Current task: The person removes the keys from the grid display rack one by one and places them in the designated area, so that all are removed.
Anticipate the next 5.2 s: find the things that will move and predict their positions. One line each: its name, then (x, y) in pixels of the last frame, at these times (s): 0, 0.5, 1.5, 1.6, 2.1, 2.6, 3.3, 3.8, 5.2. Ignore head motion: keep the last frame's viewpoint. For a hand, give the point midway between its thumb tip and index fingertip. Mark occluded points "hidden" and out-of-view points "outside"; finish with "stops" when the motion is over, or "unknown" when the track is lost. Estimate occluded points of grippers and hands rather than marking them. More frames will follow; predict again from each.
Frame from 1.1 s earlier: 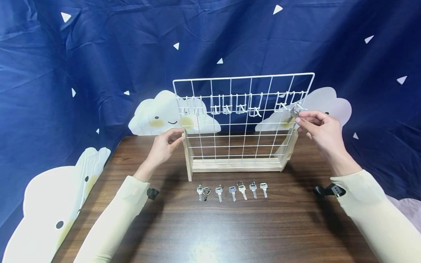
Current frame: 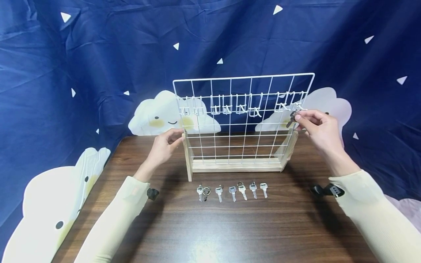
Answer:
silver key with ring: (292, 118) (298, 123) (297, 131) (296, 133) (288, 145) (284, 155) (280, 169) (277, 177) (273, 188)
right hand: (300, 115) (306, 119) (304, 130) (303, 132) (295, 144) (290, 154) (287, 166) (284, 174) (280, 186)

